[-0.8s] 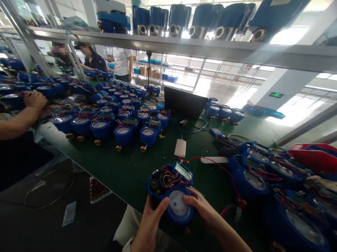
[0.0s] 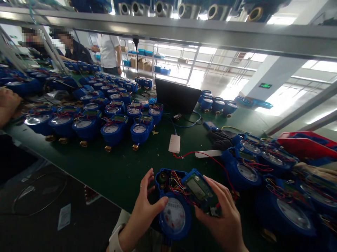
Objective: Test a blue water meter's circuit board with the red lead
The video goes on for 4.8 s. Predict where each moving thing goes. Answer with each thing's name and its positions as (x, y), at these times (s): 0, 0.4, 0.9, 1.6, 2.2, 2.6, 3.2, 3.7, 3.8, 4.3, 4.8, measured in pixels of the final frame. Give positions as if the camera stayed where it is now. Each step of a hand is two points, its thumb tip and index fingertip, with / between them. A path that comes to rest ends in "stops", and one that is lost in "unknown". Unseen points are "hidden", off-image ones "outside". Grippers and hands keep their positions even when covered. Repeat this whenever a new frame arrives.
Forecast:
circuit board with LCD in blue frame: (199, 190) (180, 177) (182, 175) (183, 176) (182, 180) stops
red-handled cutting pliers: (223, 217) (223, 217) (223, 217) (223, 217) (223, 217) (235, 208) (193, 226) (187, 223) (188, 223) (245, 218) hidden
red test lead: (217, 162) (217, 162) (217, 162) (217, 162) (217, 162) (217, 162) (217, 162) (217, 162) (217, 162) (217, 162) (208, 163)
left hand: (165, 193)/(153, 170) (180, 193)/(174, 174) (160, 184)/(160, 180) (165, 182)/(167, 182) (163, 208)/(171, 210) (161, 203)/(167, 203) (156, 205)/(169, 201) (156, 206)/(172, 202) (156, 207)/(172, 202) (161, 188)/(159, 172) (178, 189)/(175, 167)
right hand: (198, 198)/(203, 177) (187, 189)/(186, 165) (188, 187)/(187, 165) (187, 189)/(187, 167) (238, 233)/(233, 225) (236, 213)/(235, 221) (199, 236)/(193, 242) (193, 223)/(191, 235) (194, 224)/(193, 238) (246, 228)/(244, 225) (206, 199)/(211, 207)

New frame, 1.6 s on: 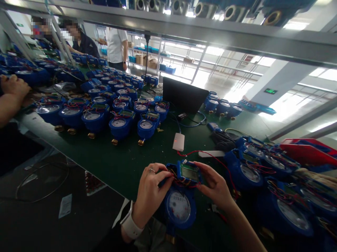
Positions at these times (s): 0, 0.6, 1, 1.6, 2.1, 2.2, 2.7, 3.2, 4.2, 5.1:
circuit board with LCD in blue frame: (189, 172) (189, 176) (189, 176) (189, 176) (189, 176) (189, 176) (189, 176) (187, 176) (188, 181) (189, 181)
red-handled cutting pliers: (230, 210) (230, 210) (242, 203) (209, 212) (205, 208) (206, 208) (250, 213) hidden hidden hidden
red test lead: (217, 159) (217, 159) (217, 159) (217, 159) (217, 159) (217, 159) (217, 159) (219, 159) (194, 135) (190, 135)
left hand: (171, 176)/(173, 176) (170, 200)/(178, 202) (168, 195)/(174, 195) (163, 196)/(176, 194) (164, 197)/(179, 195) (164, 198)/(179, 195) (169, 181)/(166, 167) (184, 183)/(181, 163) (183, 189)/(185, 166) (184, 190)/(185, 166)
right hand: (193, 185)/(192, 164) (237, 230)/(233, 222) (238, 211)/(236, 219) (204, 228)/(197, 232) (198, 215)/(196, 226) (200, 216)/(197, 229) (246, 226)/(243, 223) (208, 196)/(212, 204) (208, 190)/(203, 187) (204, 188)/(201, 186)

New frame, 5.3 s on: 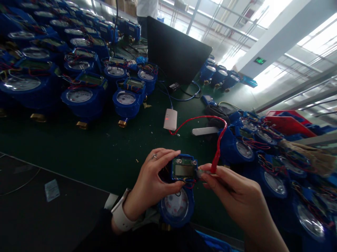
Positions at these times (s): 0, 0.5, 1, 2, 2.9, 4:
red test lead: (219, 118) (220, 118) (218, 118) (224, 115) (256, 99) (262, 102)
left hand: (179, 179)/(181, 152) (179, 179)/(181, 153) (179, 178)/(181, 153) (179, 178)/(181, 152) (175, 175)/(179, 153) (173, 174)/(178, 151)
right hand: (203, 176)/(199, 173) (203, 176)/(199, 174) (203, 175)/(198, 173) (203, 174)/(197, 171) (202, 173)/(195, 171) (199, 170)/(192, 170)

